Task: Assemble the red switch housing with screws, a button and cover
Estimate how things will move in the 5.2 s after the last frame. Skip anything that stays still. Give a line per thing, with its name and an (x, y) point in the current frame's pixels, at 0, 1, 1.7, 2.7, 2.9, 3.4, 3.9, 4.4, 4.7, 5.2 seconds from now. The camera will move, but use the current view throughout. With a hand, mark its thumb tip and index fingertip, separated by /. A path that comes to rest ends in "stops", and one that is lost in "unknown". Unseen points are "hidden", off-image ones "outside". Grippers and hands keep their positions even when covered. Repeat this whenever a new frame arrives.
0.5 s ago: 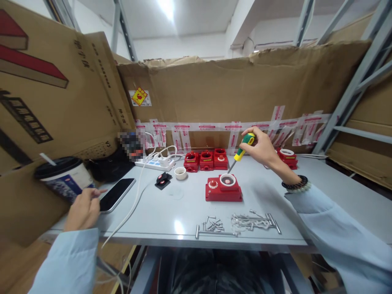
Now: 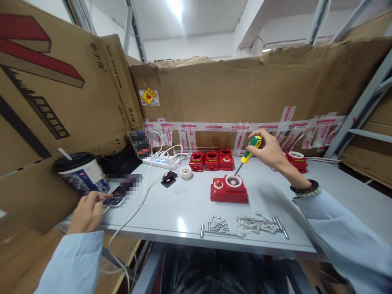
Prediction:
green and yellow screwdriver: (248, 154) (259, 149) (229, 168) (216, 171) (215, 172) (214, 174) (214, 172) (214, 174) (216, 172) (217, 172)
left hand: (102, 198)/(103, 200) (209, 192)/(210, 178) (220, 199)/(222, 180) stops
right hand: (249, 147)/(250, 138) (251, 150)/(249, 146) (226, 147)/(229, 157) (208, 155)/(219, 159) (209, 163)/(214, 164) (207, 164)/(210, 161) (214, 169)/(208, 164) (209, 165)/(211, 162) (211, 164)/(211, 165) (214, 162)/(211, 152)

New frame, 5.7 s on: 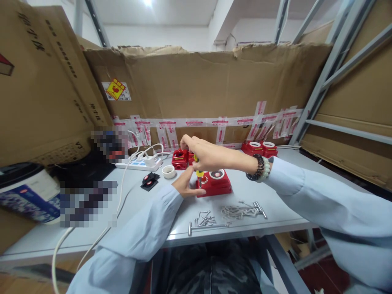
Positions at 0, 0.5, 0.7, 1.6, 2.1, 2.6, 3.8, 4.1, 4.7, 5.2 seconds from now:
green and yellow screwdriver: (198, 168) (202, 169) (201, 164) (199, 162) (194, 154) (236, 140) (225, 170) (226, 167) (217, 171) (217, 170)
red switch housing cover: (213, 178) (212, 178) (212, 178) (212, 178) (212, 178) (212, 178) (191, 166) (192, 168) (195, 174) (195, 174)
white threaded ring: (216, 173) (216, 173) (216, 173) (216, 173) (216, 173) (216, 173) (193, 160) (195, 163) (195, 166) (195, 169)
black square plate with pink dots: hidden hidden hidden hidden hidden hidden (216, 177) (215, 170) (209, 173) (208, 170)
left hand: (204, 191)/(203, 169) (204, 187)/(200, 187) (205, 188)/(198, 186) (203, 188)/(202, 186) (201, 179)/(197, 181) (211, 213)/(211, 210) (194, 173)/(186, 162) (196, 176)/(189, 165) (209, 179)/(205, 170) (171, 167)/(173, 168)
right hand: (197, 164)/(185, 153) (188, 157)/(194, 148) (198, 159)/(194, 150) (200, 164)/(191, 155) (200, 154)/(184, 144) (232, 135)/(231, 124) (218, 183)/(215, 175) (217, 178)/(216, 171) (210, 179)/(209, 173) (209, 178)/(206, 166)

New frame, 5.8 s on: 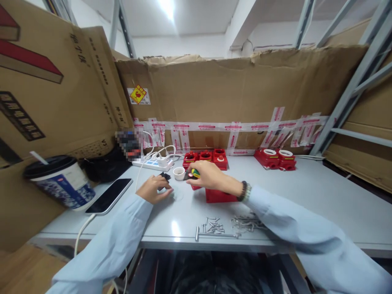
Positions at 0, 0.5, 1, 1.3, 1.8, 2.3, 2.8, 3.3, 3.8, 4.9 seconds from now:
green and yellow screwdriver: (195, 173) (175, 164) (239, 167) (239, 165) (242, 168) (234, 169) (238, 166) (235, 168) (239, 168) (235, 171)
red switch housing cover: (197, 185) (197, 185) (209, 175) (208, 171) (227, 167) (221, 170) (224, 161) (220, 167) (224, 162) (220, 167)
white threaded ring: hidden hidden hidden (206, 167) (219, 163) (214, 166) (216, 163) (212, 166) (217, 164) (212, 167)
black square plate with pink dots: (189, 175) (163, 176) (168, 176) stops
left hand: (172, 190)/(171, 192) (168, 174)/(167, 178) (215, 178)/(215, 173) (211, 172)/(209, 164) (220, 171)/(219, 153) (214, 161)/(215, 160) (217, 167)/(220, 153) (209, 161)/(215, 160) (216, 171)/(218, 155) (212, 167)/(214, 161)
right hand: (188, 182)/(190, 175) (172, 170)/(173, 164) (233, 171)/(234, 170) (230, 166)/(232, 164) (227, 164)/(223, 164) (219, 174)/(221, 161) (220, 175)/(225, 151) (221, 179)/(221, 155) (223, 178)/(224, 154) (221, 184)/(221, 158)

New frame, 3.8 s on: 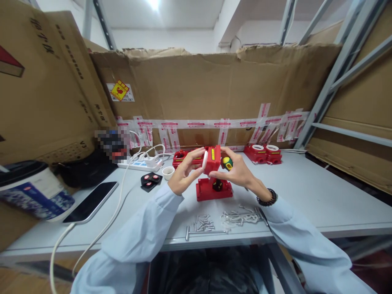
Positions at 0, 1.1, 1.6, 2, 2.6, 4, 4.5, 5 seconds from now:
green and yellow screwdriver: (227, 164) (224, 167) (215, 177) (224, 167) stops
red switch housing cover: (213, 159) (209, 165) (201, 174) (209, 164) stops
white threaded ring: (205, 161) (201, 165) (191, 173) (186, 169) (177, 194) (179, 196) (173, 175) (169, 174)
left hand: (204, 169)/(207, 152) (200, 165)/(203, 158) (195, 157)/(194, 175) (189, 161)/(186, 174) (186, 191)/(182, 185) (183, 189)/(183, 187) (169, 172)/(170, 171) (168, 200)/(168, 192)
right hand: (212, 175)/(213, 150) (210, 181)/(210, 155) (214, 176)/(196, 168) (213, 174)/(209, 153) stops

